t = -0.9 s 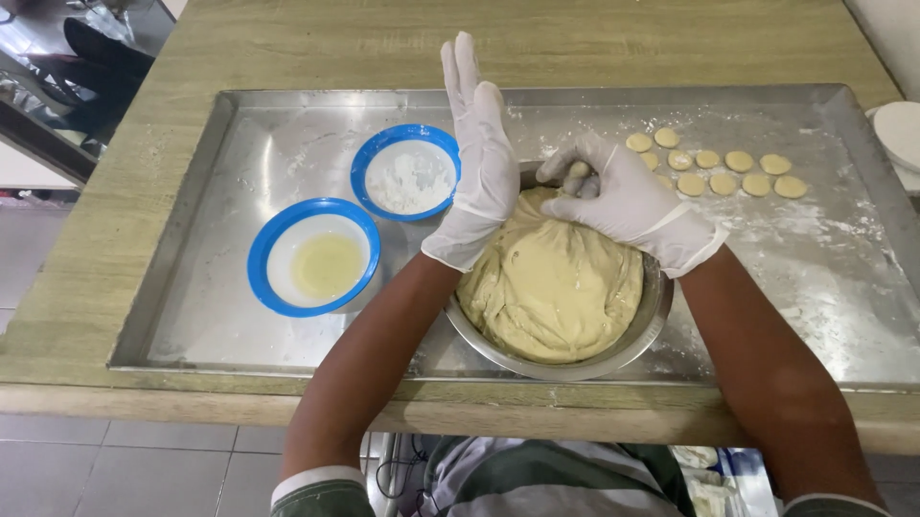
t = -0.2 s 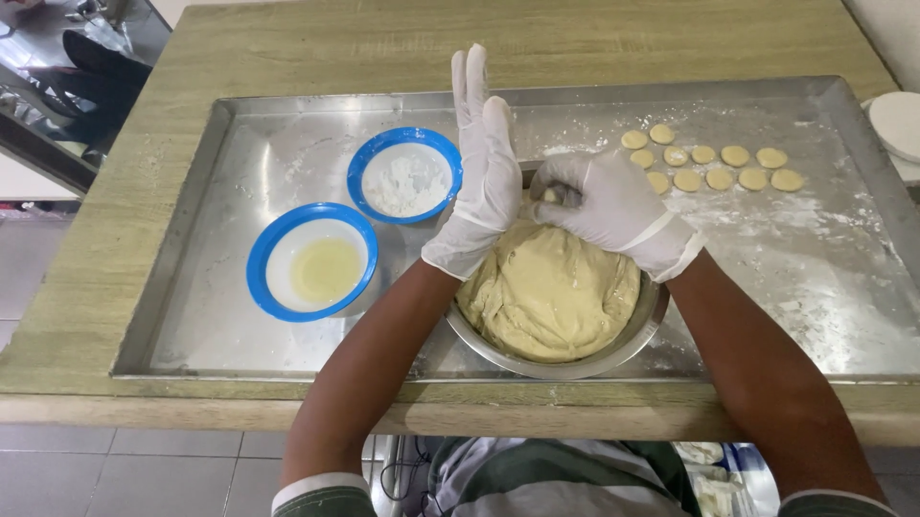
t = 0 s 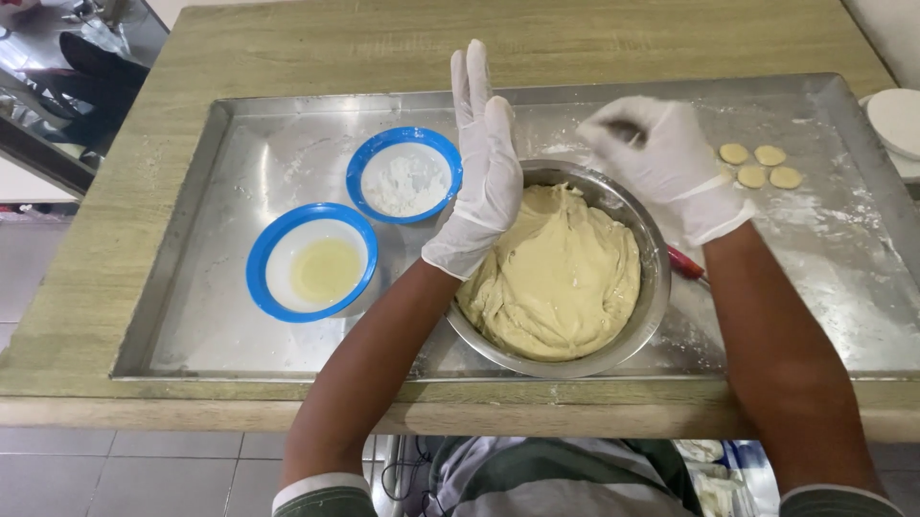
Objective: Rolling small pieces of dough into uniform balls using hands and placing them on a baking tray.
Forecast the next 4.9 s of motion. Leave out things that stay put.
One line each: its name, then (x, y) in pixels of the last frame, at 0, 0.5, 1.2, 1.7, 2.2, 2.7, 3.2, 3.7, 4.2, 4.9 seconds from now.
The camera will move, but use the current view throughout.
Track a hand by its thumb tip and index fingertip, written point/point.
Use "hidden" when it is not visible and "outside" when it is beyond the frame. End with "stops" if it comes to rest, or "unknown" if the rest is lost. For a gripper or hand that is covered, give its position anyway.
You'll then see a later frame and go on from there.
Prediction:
small pale dough piece: (601, 168) (698, 117) (685, 127) stops
left hand: (491, 105)/(473, 50) (497, 109)/(481, 54) (499, 106)/(483, 54) (501, 107)/(484, 54) (502, 105)/(485, 53) (502, 107)/(489, 54) stops
right hand: (577, 141)/(580, 137) (697, 123)/(695, 113) (691, 126)/(688, 129) (705, 135)/(682, 139) (712, 146)/(697, 138) (706, 164)/(719, 132) (735, 155)/(716, 130) (724, 159)/(684, 131) (705, 155)/(689, 133) (701, 157)/(699, 136)

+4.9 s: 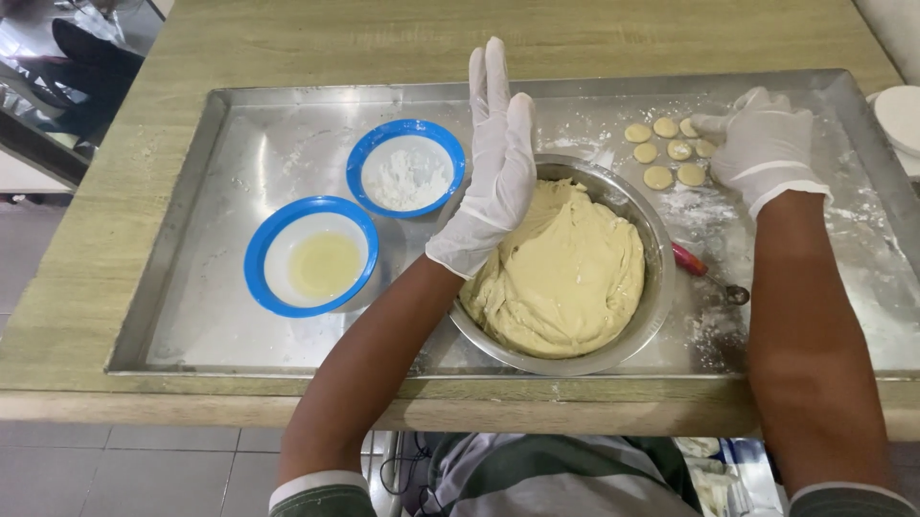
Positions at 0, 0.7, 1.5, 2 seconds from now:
left hand: (515, 103)/(502, 48) (513, 101)/(497, 47) (482, 90)/(492, 60) (439, 82)/(525, 82)
right hand: (708, 155)/(707, 133) (714, 138)/(699, 122) (571, 212)/(555, 209) (593, 221)/(548, 206)

